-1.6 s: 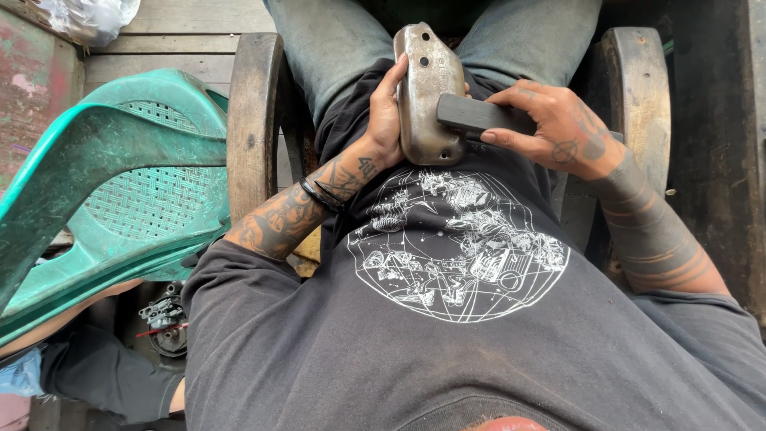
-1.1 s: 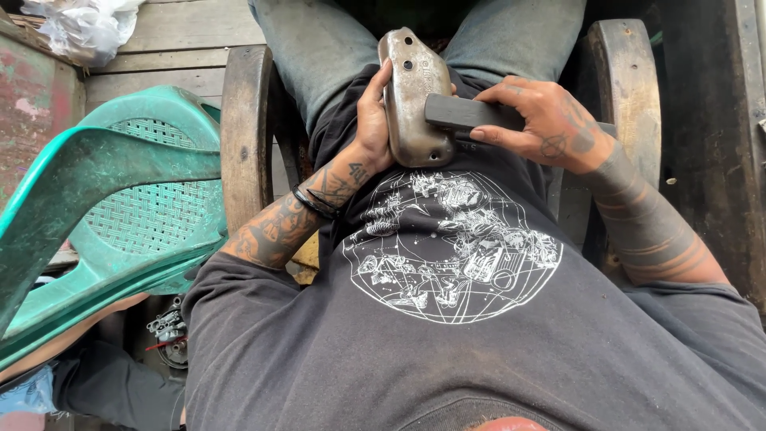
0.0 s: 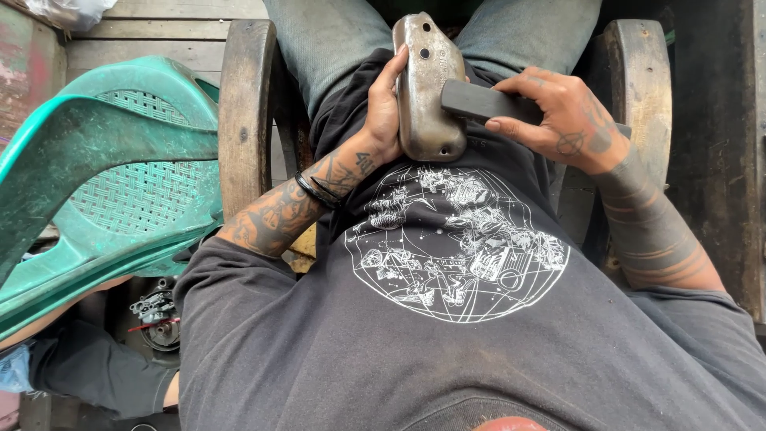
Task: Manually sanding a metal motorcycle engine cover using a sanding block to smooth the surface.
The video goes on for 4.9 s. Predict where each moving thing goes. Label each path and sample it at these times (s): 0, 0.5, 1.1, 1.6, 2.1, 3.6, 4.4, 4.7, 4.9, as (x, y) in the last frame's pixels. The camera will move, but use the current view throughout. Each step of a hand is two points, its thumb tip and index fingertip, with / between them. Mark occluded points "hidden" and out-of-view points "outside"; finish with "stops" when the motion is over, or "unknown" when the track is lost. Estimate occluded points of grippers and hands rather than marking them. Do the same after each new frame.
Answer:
dark gray sanding block with handle: (492, 104) (493, 107) (486, 109) (482, 117) (482, 121) (502, 85) (480, 120) (505, 77) (478, 113)
left hand: (405, 46)/(461, 68) (405, 44)/(460, 64) (401, 42)/(460, 66) (402, 45)/(458, 68) (403, 45)/(458, 65) (406, 46)/(444, 54) (400, 41)/(457, 57) stops
right hand: (489, 124)/(495, 92) (490, 125)/(495, 93) (486, 129)/(488, 95) (481, 136)/(484, 103) (481, 141)/(483, 106) (497, 104)/(509, 75) (478, 140)/(475, 108) (499, 99)/(509, 69) (478, 129)/(478, 98)

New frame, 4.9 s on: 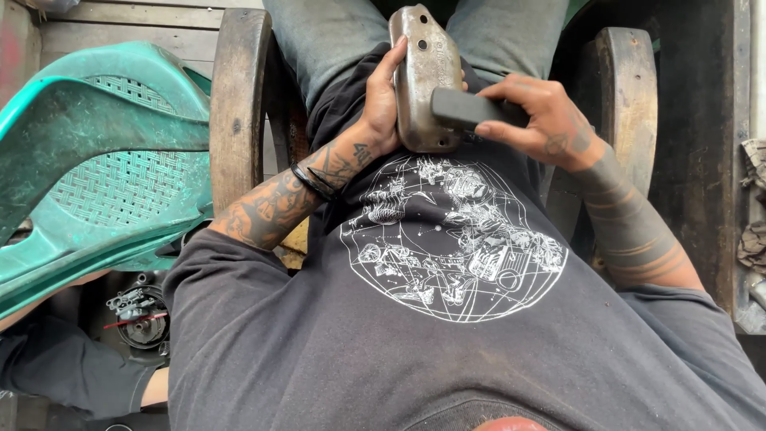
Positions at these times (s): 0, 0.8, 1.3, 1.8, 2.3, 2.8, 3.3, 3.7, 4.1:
dark gray sanding block with handle: (479, 113) (498, 86) (485, 101) (479, 103) (482, 90) (489, 80) (494, 78) (496, 73) (488, 83)
right hand: (478, 129)/(479, 98) (498, 105)/(503, 75) (489, 118)/(481, 76) (480, 118)/(473, 87) (485, 104)/(479, 82) (490, 93)/(487, 85) (493, 90)/(493, 79) (500, 84)/(493, 91) (495, 81)/(521, 110)

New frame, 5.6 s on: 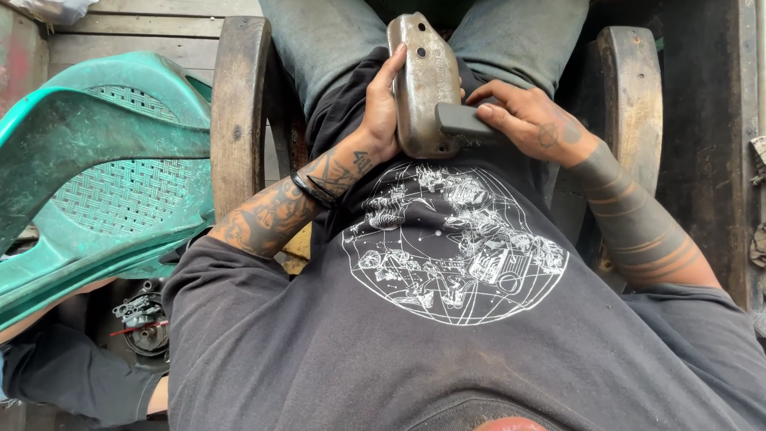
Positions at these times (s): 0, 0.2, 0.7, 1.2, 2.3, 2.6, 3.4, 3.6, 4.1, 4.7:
dark gray sanding block with handle: (474, 122) (488, 92) (485, 103) (473, 119) (482, 103) (486, 94) (487, 88) (473, 115) (479, 99) (482, 97)
left hand: (401, 45)/(452, 68) (400, 46)/(438, 55) (400, 45)/(440, 54) (397, 44)/(447, 63) (401, 46)/(445, 61) (401, 48)/(441, 54) (398, 46)/(439, 55) (399, 43)/(448, 63) (399, 45)/(436, 54) (399, 47)/(439, 54)
right hand: (480, 107)/(467, 103) (497, 80)/(496, 84) (493, 89)/(489, 92) (479, 104)/(465, 101) (490, 94)/(484, 91) (496, 84)/(490, 83) (499, 81)/(496, 79) (484, 108)/(475, 102) (490, 94)/(485, 88) (493, 95)/(495, 85)

